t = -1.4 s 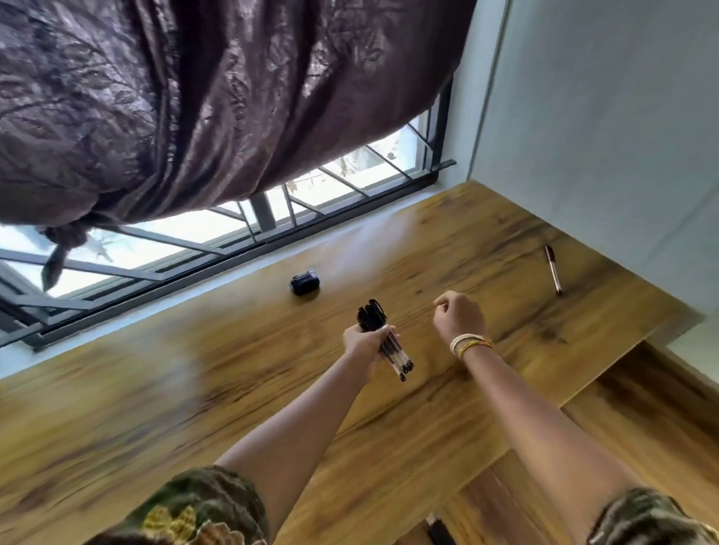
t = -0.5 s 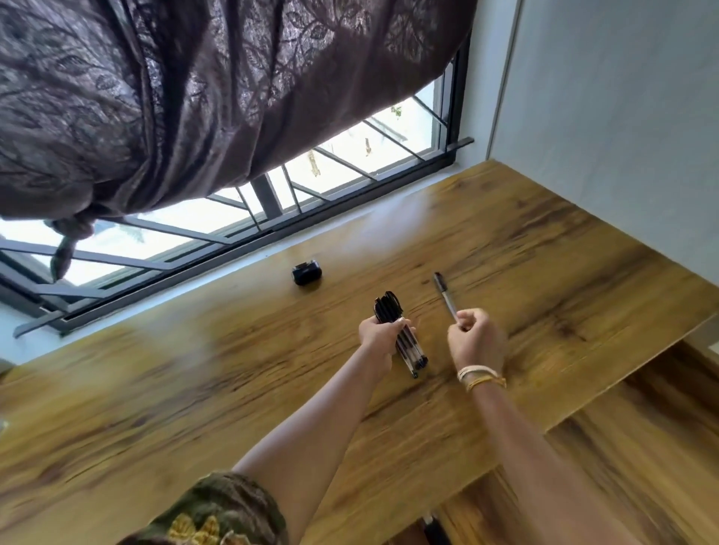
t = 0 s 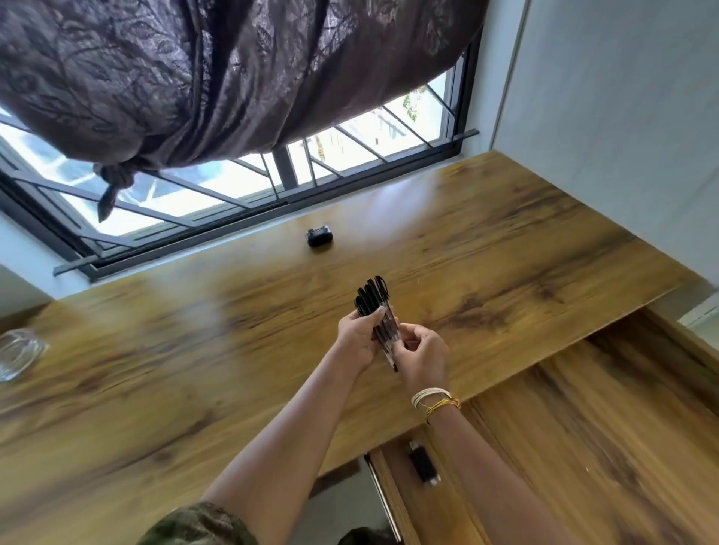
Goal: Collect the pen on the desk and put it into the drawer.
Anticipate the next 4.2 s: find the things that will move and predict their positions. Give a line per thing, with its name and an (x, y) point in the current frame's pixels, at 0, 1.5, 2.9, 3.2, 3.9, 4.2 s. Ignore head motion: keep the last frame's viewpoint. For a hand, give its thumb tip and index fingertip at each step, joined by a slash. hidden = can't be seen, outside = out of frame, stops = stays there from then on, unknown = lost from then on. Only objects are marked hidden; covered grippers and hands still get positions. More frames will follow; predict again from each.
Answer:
bunch of black pens: (377, 323) (490, 527) (458, 522) (458, 523) (471, 534) (471, 526)
left hand: (388, 314)/(388, 315) outside/(519, 535) outside/(445, 539) outside/(450, 537) outside/(454, 514) (428, 544)/(415, 499)
right hand: (392, 336)/(397, 328) outside outside outside outside (482, 533)/(474, 513)

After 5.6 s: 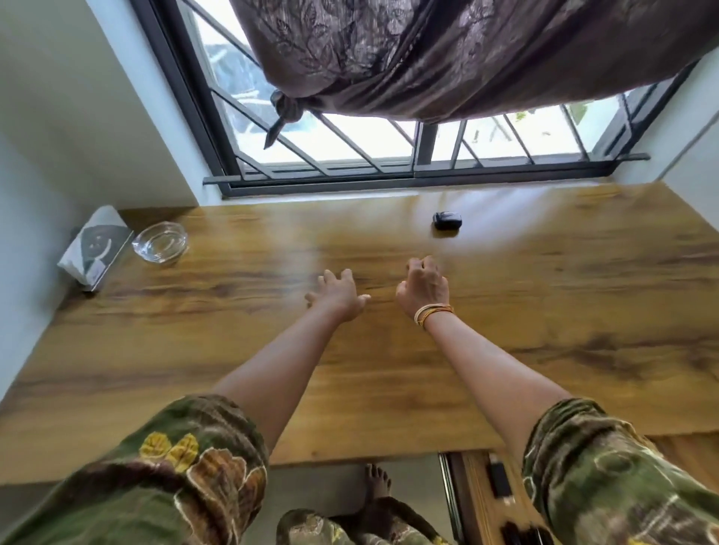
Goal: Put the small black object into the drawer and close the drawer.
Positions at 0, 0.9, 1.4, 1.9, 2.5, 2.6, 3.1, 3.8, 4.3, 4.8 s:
small black case: (447, 221) (426, 241) (426, 335) (532, 492) outside outside outside outside stops
wooden drawer: (584, 489) (584, 489) (584, 489) (584, 489) (584, 489) (584, 489) (584, 489) (584, 489) (584, 489) outside
left hand: (369, 296)/(345, 271) (390, 301)/(366, 263) (398, 423)/(382, 372) (456, 523)/(435, 443) outside outside outside outside outside outside
right hand: (408, 284)/(412, 271) (411, 245)/(422, 239) (402, 349)/(419, 324) (539, 506)/(527, 471) outside outside outside outside outside outside

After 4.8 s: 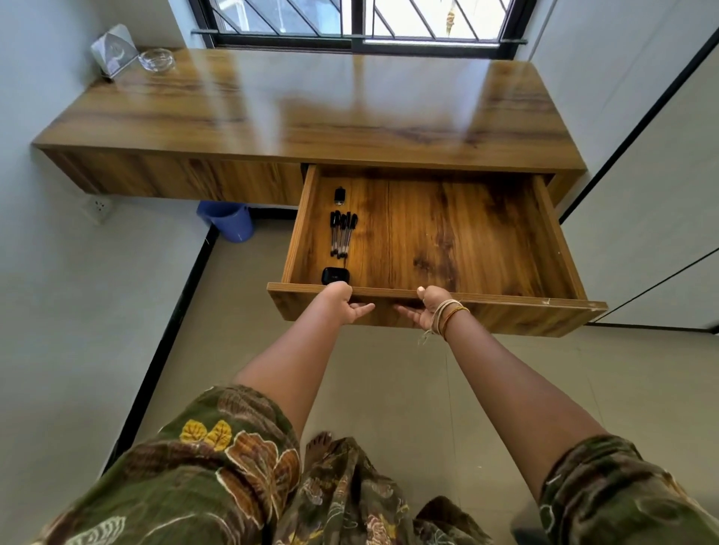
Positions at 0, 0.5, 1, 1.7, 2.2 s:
wooden drawer: (430, 245) (430, 226) (430, 212) (429, 206) (428, 205)
left hand: (351, 295)/(349, 295) (357, 231)/(357, 236) (362, 187)/(365, 194) (370, 150)/(361, 164) (367, 149)/(364, 167)
right hand: (416, 292)/(413, 294) (412, 232)/(410, 238) (411, 190)/(411, 197) (406, 150)/(408, 166) (407, 149)/(411, 167)

